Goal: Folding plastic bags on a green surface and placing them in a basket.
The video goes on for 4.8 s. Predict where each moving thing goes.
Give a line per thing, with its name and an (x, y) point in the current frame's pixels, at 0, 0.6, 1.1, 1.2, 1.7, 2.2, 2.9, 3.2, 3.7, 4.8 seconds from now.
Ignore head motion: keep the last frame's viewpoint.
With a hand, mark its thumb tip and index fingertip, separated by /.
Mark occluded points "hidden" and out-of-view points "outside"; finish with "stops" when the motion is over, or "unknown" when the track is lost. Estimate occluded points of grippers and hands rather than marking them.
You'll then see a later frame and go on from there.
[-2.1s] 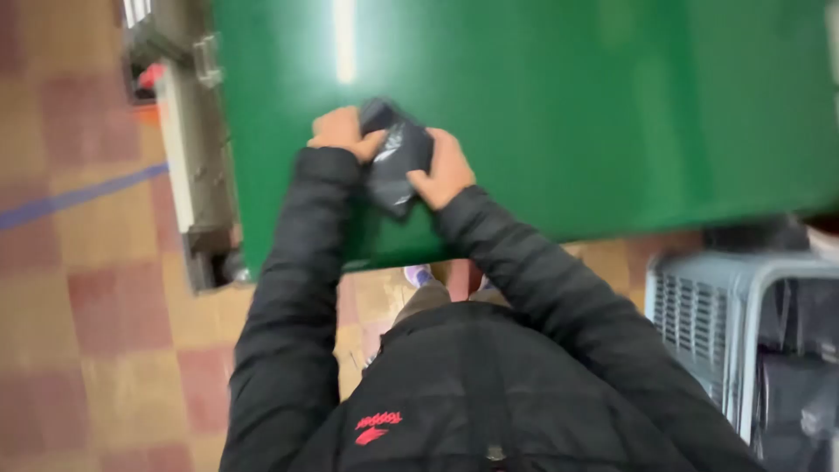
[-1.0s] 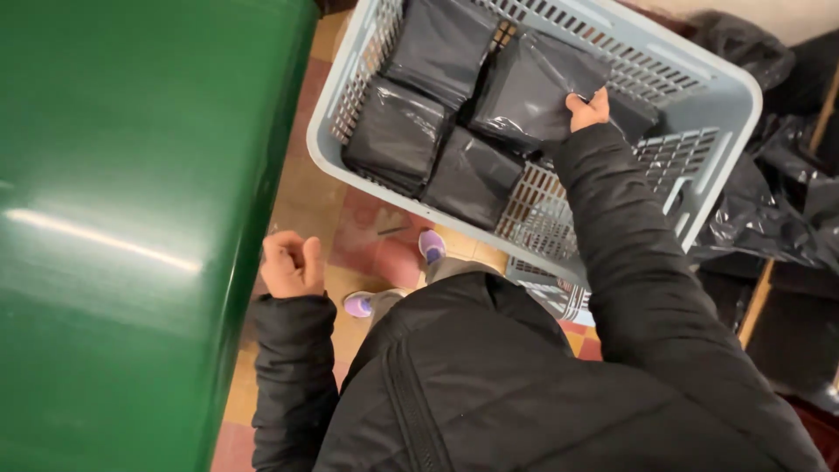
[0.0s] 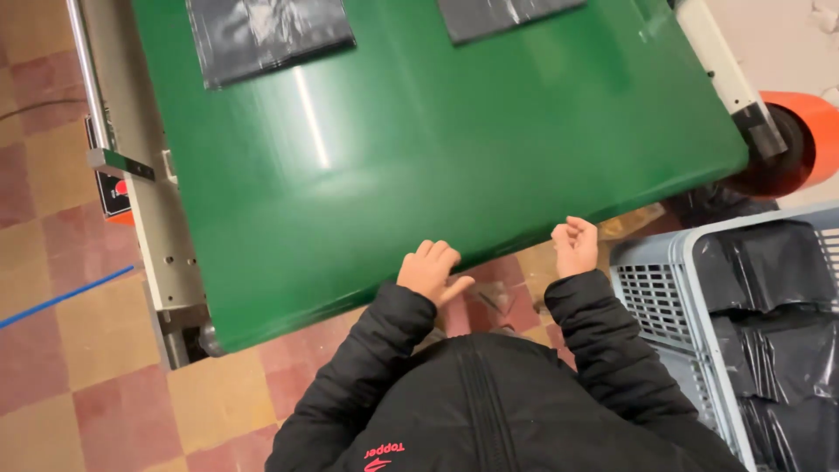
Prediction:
black plastic bag: (509, 13) (509, 13) (502, 151) (490, 131) (478, 138) (489, 129) (495, 163) (504, 159) (522, 157) (523, 174)
black plastic bag: (269, 29) (269, 29) (269, 29) (269, 29) (269, 29) (269, 29) (269, 29) (269, 29) (269, 29) (258, 182)
left hand: (469, 278)/(452, 267) (517, 259)/(528, 205) (479, 228)/(504, 209) (433, 206)/(464, 184) (407, 100)/(394, 108) (478, 132)/(471, 109) (401, 145)/(415, 145) (453, 215)/(452, 188) (497, 195)/(490, 189) (346, 302)/(319, 267)
right hand: (559, 227)/(571, 218) (618, 226)/(594, 219) (617, 232)/(646, 204) (608, 202)/(615, 177) (536, 95)/(558, 78) (527, 73)/(535, 56) (551, 193)/(549, 188) (556, 193)/(554, 185) (503, 222)/(490, 213) (389, 288)/(360, 266)

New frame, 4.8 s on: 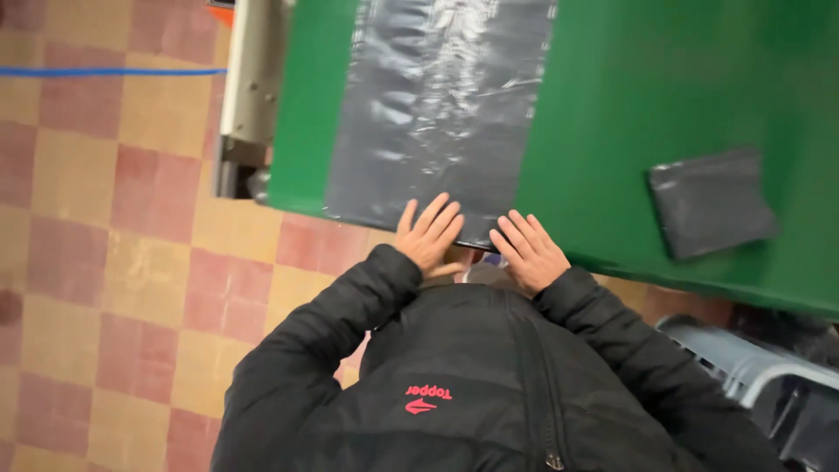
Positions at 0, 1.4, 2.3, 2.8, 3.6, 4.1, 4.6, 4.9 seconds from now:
black plastic bag: (711, 203) (711, 203) (711, 203) (711, 203) (711, 203) (712, 184) (701, 196) (735, 230)
black plastic bag: (443, 98) (449, 101) (454, 94) (452, 137) (516, 150) (733, 175) (720, 192) (753, 231)
left hand: (463, 256)/(456, 211) (385, 7)/(377, 7) (332, 54)/(386, 64) (387, 179)/(385, 170) (496, 124)/(476, 111) (702, 143)/(687, 130) (705, 170)/(699, 144) (739, 206)/(746, 191)
right hand: (508, 261)/(497, 228) (508, 18)/(517, 11) (492, 105)/(488, 96) (468, 179)/(466, 158) (513, 186)/(513, 176) (738, 190)/(789, 191) (732, 213)/(798, 214) (774, 231)/outside

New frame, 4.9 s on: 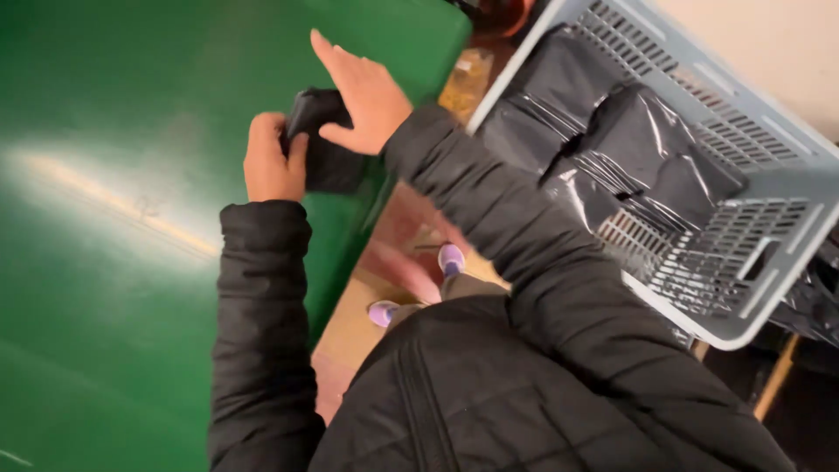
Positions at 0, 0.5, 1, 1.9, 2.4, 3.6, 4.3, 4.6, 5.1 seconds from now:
black plastic bag: (328, 147) (549, 130) (500, 154) hidden hidden hidden hidden hidden hidden
black plastic bag: (328, 138) (554, 120) (500, 148) (520, 156) (536, 163) stops
black plastic bag: hidden hidden hidden outside (208, 129) (223, 175) (228, 171) (237, 159) (270, 174)
left hand: (302, 135)/(286, 125) (405, 159)/(396, 139) (319, 254)/(313, 277) (268, 367)/(244, 367) (312, 251)/(301, 226) (130, 215)/(129, 214) (158, 206)/(124, 199) (169, 174)/(190, 157) (151, 229)/(197, 198)
right hand: (324, 130)/(318, 34) (592, 113)/(594, 95) (528, 175)/(538, 191) (336, 217)/(343, 188) (396, 179)/(396, 173) (244, 109)/(244, 78) (196, 98)/(177, 68) (167, 94)/(157, 62) (284, 181)/(268, 182)

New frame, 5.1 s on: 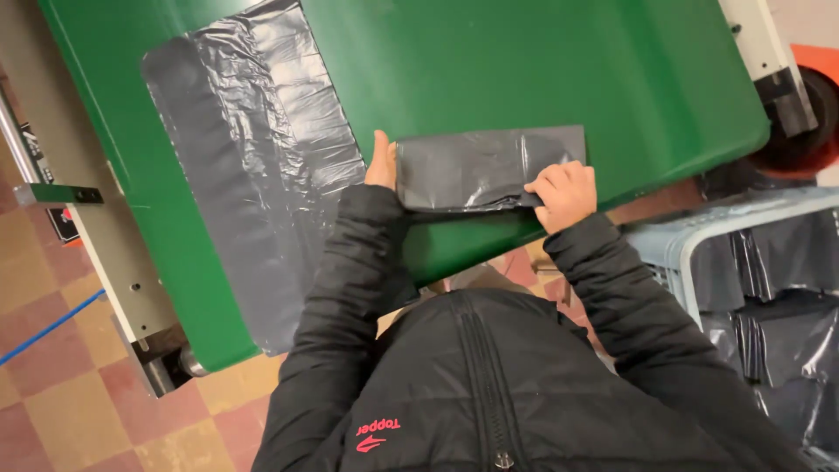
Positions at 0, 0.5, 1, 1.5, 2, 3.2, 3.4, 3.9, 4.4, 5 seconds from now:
black plastic bag: (489, 170) (511, 176) (553, 174) (550, 169) (506, 165) stops
black plastic bag: (262, 170) (262, 170) (262, 170) (262, 170) (273, 201) (301, 175) (297, 178) (280, 186) (290, 208) (346, 181)
left hand: (376, 134)/(411, 137) (466, 229)/(462, 224) (518, 160)/(509, 159) (501, 157)/(491, 145) (322, 333)/(309, 314) (188, 156)/(175, 154) (183, 155)/(170, 155) (207, 162)/(230, 150) (231, 256)/(171, 227) (281, 181)/(302, 199)
right hand: (537, 197)/(531, 189) (503, 228)/(493, 203) (563, 210)/(558, 200) (494, 192)/(499, 163) (428, 296)/(406, 247) (284, 90)/(281, 85) (278, 97)/(270, 72) (249, 125)/(243, 120) (330, 222)/(319, 222) (358, 234)/(355, 224)

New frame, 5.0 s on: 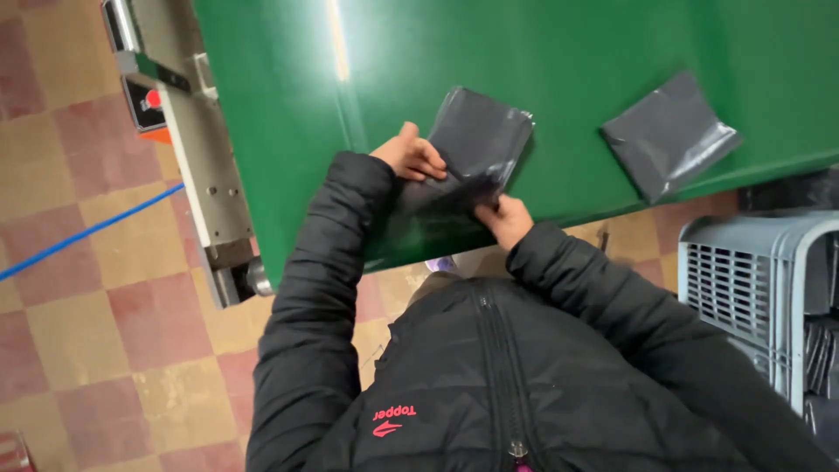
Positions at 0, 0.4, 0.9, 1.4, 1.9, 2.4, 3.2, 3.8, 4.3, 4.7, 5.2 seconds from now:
black plastic bag: (670, 136) (670, 136) (702, 121) (677, 143) outside (696, 344) hidden hidden hidden hidden hidden
black plastic bag: (465, 155) (475, 148) (678, 120) (639, 142) (799, 268) (705, 340) hidden hidden hidden hidden hidden
black plastic bag: hidden hidden hidden hidden hidden hidden outside outside (453, 45) (454, 43) (450, 51)
left hand: (421, 144)/(434, 166) (451, 135)/(428, 128) (684, 74)/(662, 67) (679, 118)/(660, 98) outside (666, 218)/(657, 206) (526, 200)/(507, 182) (472, 210)/(453, 158) (470, 190)/(454, 147) (462, 167)/(462, 149) (370, 66)/(368, 59)
right hand: (478, 211)/(474, 200) (499, 160)/(486, 155) (726, 120)/(797, 98) (702, 148)/(766, 118) outside (740, 360)/(734, 366) (556, 208)/(558, 160) (518, 195)/(517, 127) (515, 166)/(505, 138) (521, 145)/(509, 137) (544, 46)/(542, 36)

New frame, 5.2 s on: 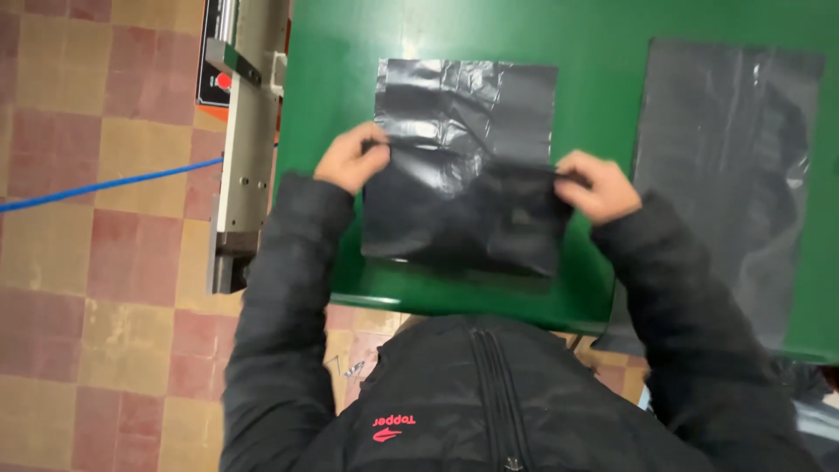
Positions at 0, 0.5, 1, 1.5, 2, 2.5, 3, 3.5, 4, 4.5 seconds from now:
black plastic bag: (463, 170) (457, 160) (466, 147) (461, 178) (444, 200) (440, 209) (460, 209) (430, 236) stops
black plastic bag: (724, 184) (724, 184) (724, 184) (724, 184) (724, 184) (724, 184) (724, 184) (679, 237) (734, 267) (686, 243)
left hand: (387, 151)/(388, 143) (389, 79)/(373, 79) (490, 153)/(489, 126) (373, 135)/(386, 131) (442, 218)/(427, 168) (396, 271)/(400, 265) (430, 183)/(414, 184) (520, 310)/(536, 271) (701, 375)/(721, 370) (671, 172)/(656, 165)
right hand: (559, 186)/(559, 176) (516, 94)/(527, 63) (522, 90)/(526, 80) (512, 214)/(508, 209) (433, 200)/(454, 154) (411, 274)/(395, 246) (478, 231)/(470, 223) (622, 350)/(608, 339) (756, 395)/(756, 394) (789, 227)/(811, 216)

